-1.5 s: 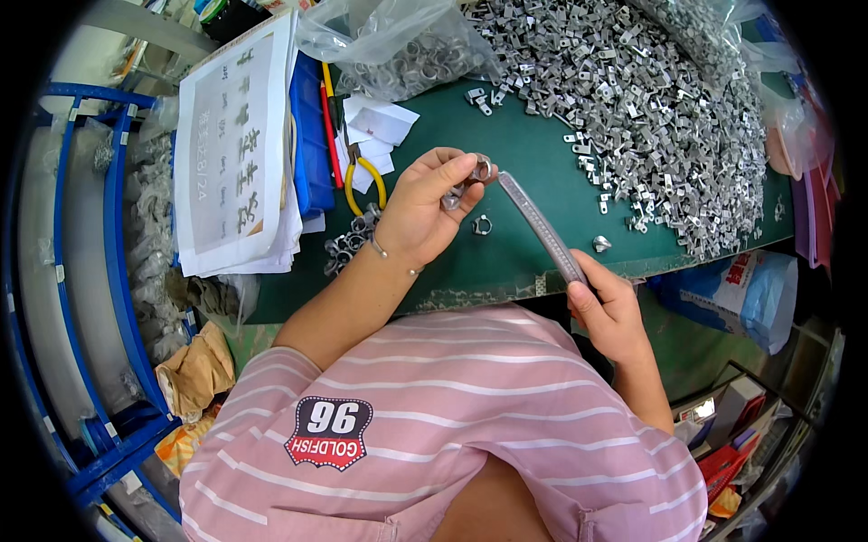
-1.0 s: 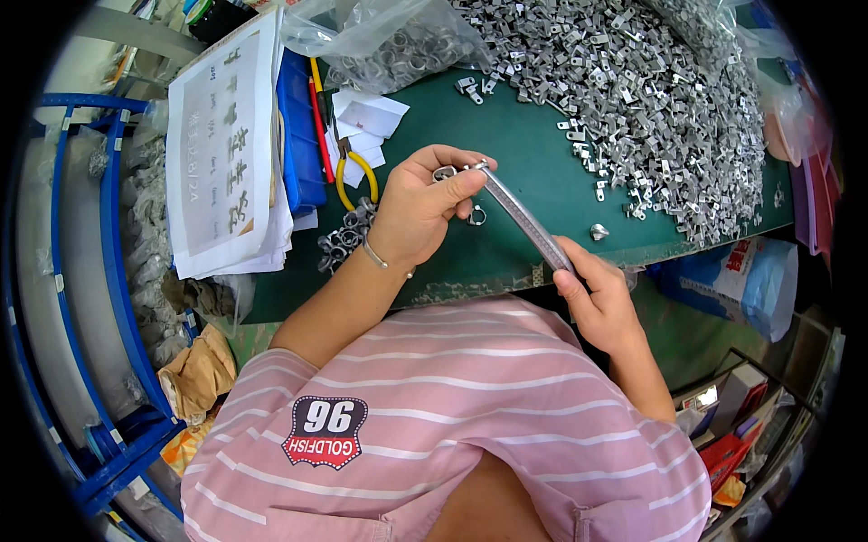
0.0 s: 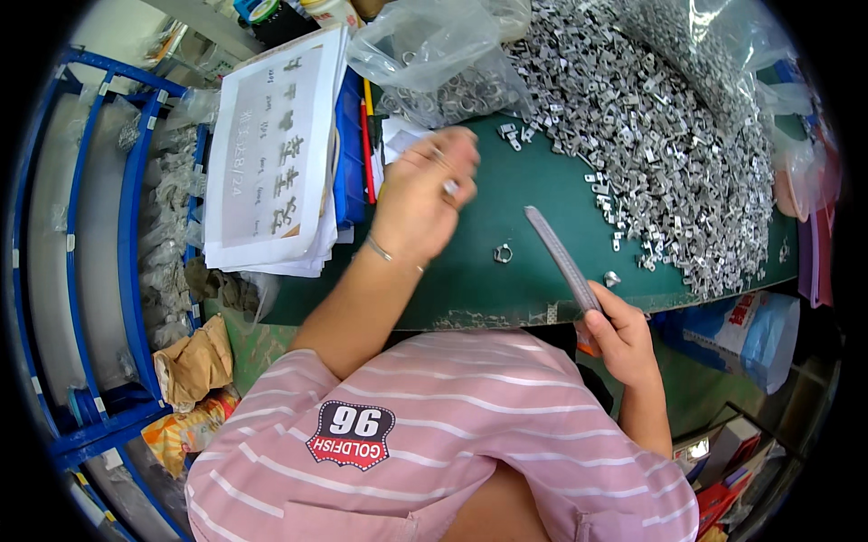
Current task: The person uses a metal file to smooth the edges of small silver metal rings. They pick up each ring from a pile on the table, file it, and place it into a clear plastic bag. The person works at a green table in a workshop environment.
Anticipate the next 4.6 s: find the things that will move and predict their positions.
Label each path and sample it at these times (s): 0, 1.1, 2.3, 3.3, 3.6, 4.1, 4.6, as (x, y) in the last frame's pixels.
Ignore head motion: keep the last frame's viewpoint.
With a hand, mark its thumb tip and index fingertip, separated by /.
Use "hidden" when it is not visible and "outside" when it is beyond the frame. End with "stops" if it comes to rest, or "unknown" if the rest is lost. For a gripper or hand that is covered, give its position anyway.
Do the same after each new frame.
small handful of silver rings: (449, 184) (377, 46) hidden hidden hidden hidden hidden
silver ring: (503, 253) (503, 253) (519, 238) (513, 227) (517, 226) (503, 212) (495, 204)
left hand: (464, 153)/(473, 144) (357, 12)/(372, 0) (519, 256)/(508, 180) (514, 242)/(507, 177) (515, 242)/(502, 168) (501, 222)/(500, 167) (486, 199)/(501, 186)

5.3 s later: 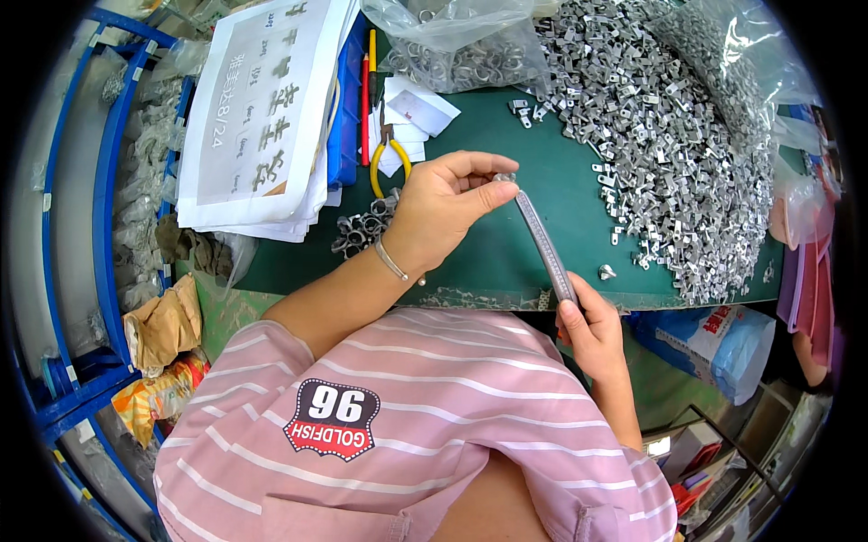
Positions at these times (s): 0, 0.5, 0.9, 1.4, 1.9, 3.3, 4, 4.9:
tapered metal rod (ring file): (545, 247) (531, 253) (531, 257) (574, 237) (574, 249) (538, 213) stops
silver ring: (506, 182) (514, 226) (514, 234) (494, 89) hidden hidden hidden hidden
bunch of silver rings: (364, 226) (364, 226) (364, 226) hidden hidden hidden (501, 199) (486, 218)
left hand: (509, 192)/(512, 164) (512, 244)/(522, 210) (512, 254)/(520, 222) (508, 116)/(503, 84) (431, 179)/(435, 158) (413, 240)/(380, 199) (426, 248)/(408, 209) (495, 225)/(493, 200)
right hand: (564, 302)/(559, 275) (552, 300)/(544, 272) (553, 305)/(544, 276) (581, 293)/(575, 261) (583, 298)/(581, 266) (412, 257)/(390, 230) (517, 153)/(509, 141) (497, 173)/(477, 173)

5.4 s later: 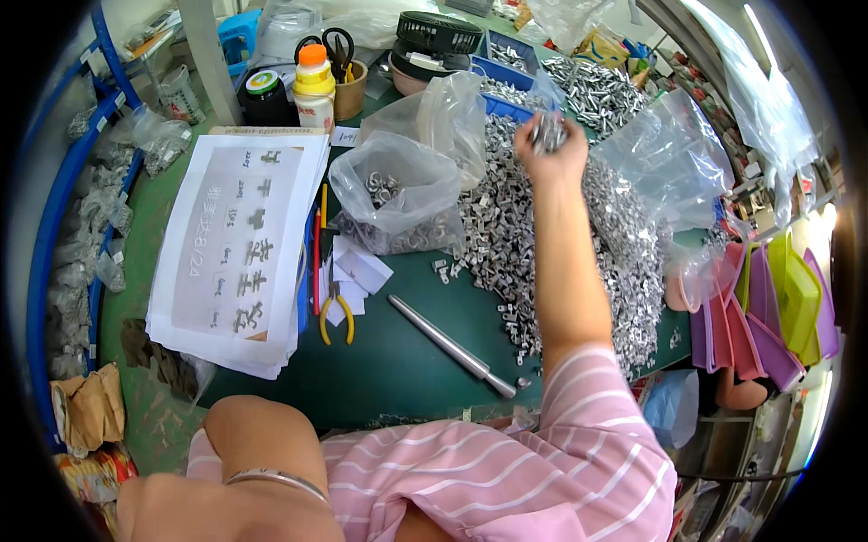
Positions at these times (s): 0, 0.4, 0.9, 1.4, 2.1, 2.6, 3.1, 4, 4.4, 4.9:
tapered metal rod (ring file): (453, 348) (453, 348) (443, 338) (338, 241) (332, 265) (332, 265) hidden hidden hidden hidden
silver ring with broad face: (523, 382) (523, 382) (523, 382) (523, 382) (526, 386) (510, 352) (465, 260) (359, 360) (354, 365) (313, 385)
right hand: (568, 119)/(555, 113) (550, 78)/(539, 82) (463, 373)/(471, 356) (329, 277)/(336, 260) (529, 382)/(525, 377) (511, 347)/(506, 334) (463, 266)/(462, 259) (387, 358)/(379, 341) (359, 363)/(353, 349) (333, 395)/(319, 374)

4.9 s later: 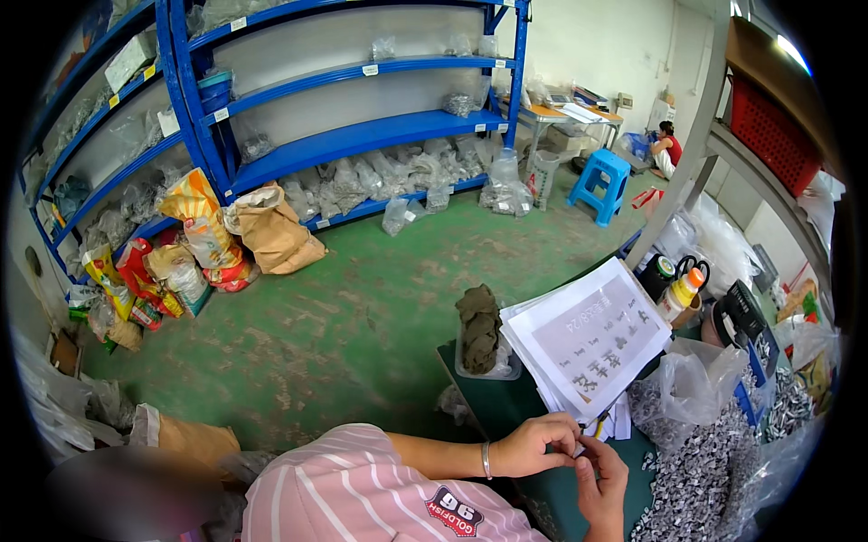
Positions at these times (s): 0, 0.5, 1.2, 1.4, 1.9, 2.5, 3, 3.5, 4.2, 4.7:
silver ring with broad face: (579, 444) (611, 456) (618, 472) (610, 482) hidden hidden hidden hidden hidden hidden
large batch of silver rings: (658, 413) (658, 413) (658, 413) (658, 413) (658, 413) (658, 413) (658, 413) (658, 413) (658, 413) (682, 400)
left hand: (569, 461)/(565, 453) (564, 462)/(562, 456) (547, 469)/(545, 464) (546, 470)/(543, 466) (542, 468)/(540, 465) (543, 469)/(541, 466) (549, 468)/(547, 465) (550, 468)/(547, 465) (541, 465)/(540, 464) (540, 464)/(540, 462)
right hand: (577, 459)/(584, 443) (608, 454)/(610, 445) (621, 480)/(619, 472) (613, 488)/(610, 481) (591, 474)/(603, 453) (610, 474)/(620, 458) (602, 493)/(611, 480) (648, 413)/(652, 405) (683, 392)/(706, 366) (724, 367)/(723, 376)

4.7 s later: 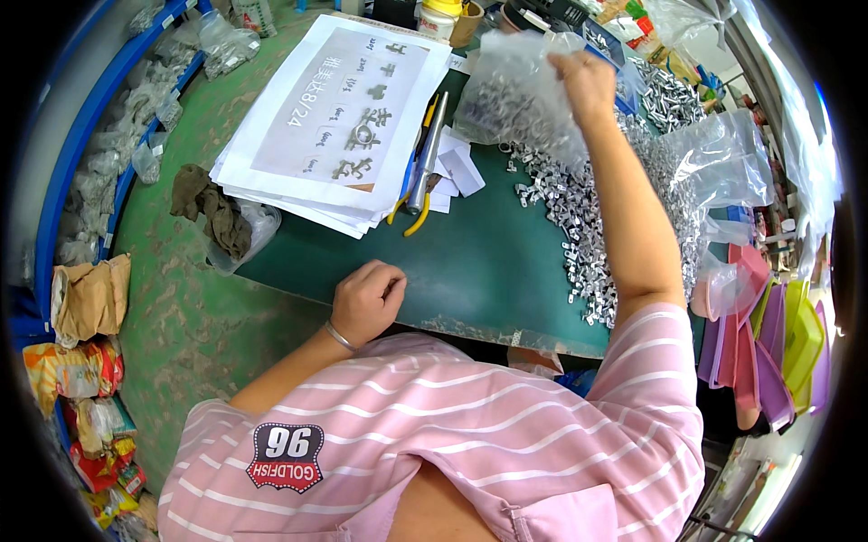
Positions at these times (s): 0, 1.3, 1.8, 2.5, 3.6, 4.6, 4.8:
clear plastic bag: (521, 98) (503, 271) (520, 291) (538, 237) (569, 255) (545, 175) (567, 166)
large batch of silver rings: (518, 114) (494, 294) (514, 311) (527, 255) (511, 252) (529, 262) (529, 262)
left hand: (400, 280)/(398, 279) (445, 315)/(430, 307) (478, 315)/(465, 297) (505, 223)/(492, 179) (490, 320)/(498, 214) (493, 143)/(492, 105) (541, 196)/(563, 164)
right hand: (555, 59)/(560, 69) (545, 323)/(556, 324) (577, 334)/(582, 342) (542, 257)/(557, 236) (607, 253)/(595, 250) (543, 219)/(544, 205) (540, 215)/(537, 206)

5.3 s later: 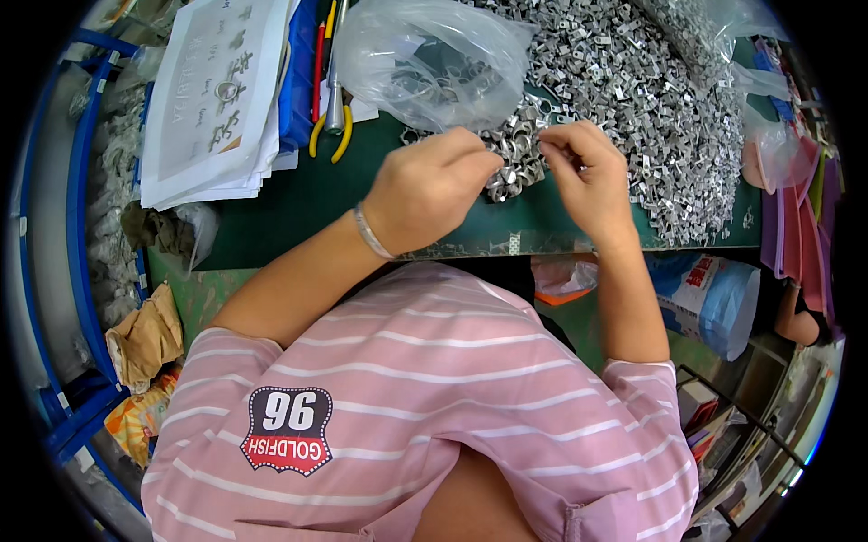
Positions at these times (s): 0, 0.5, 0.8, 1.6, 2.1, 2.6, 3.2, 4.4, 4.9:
silver ring: hidden (481, 163) (477, 153) (447, 163) (433, 137) hidden hidden hidden hidden
silver ring: hidden (534, 145) (526, 165) (496, 170) (471, 137) hidden hidden hidden hidden
silver ring: hidden hidden hidden hidden hidden hidden (463, 167) (446, 71) hidden
left hand: (474, 172)/(489, 158) (478, 173)/(479, 161) (458, 153)/(476, 139) (447, 177)/(450, 141) (421, 130)/(430, 118) (441, 153)/(452, 136) (457, 177)/(452, 162) (422, 85)/(424, 58) (448, 201)/(449, 188)
right hand: (548, 148)/(547, 136) (542, 143)/(537, 132) (528, 158)/(514, 144) (495, 166)/(488, 147) (487, 140)/(476, 126) (525, 129)/(520, 117) (506, 198)/(505, 153) (522, 90)/(509, 75) (495, 187)/(501, 177)

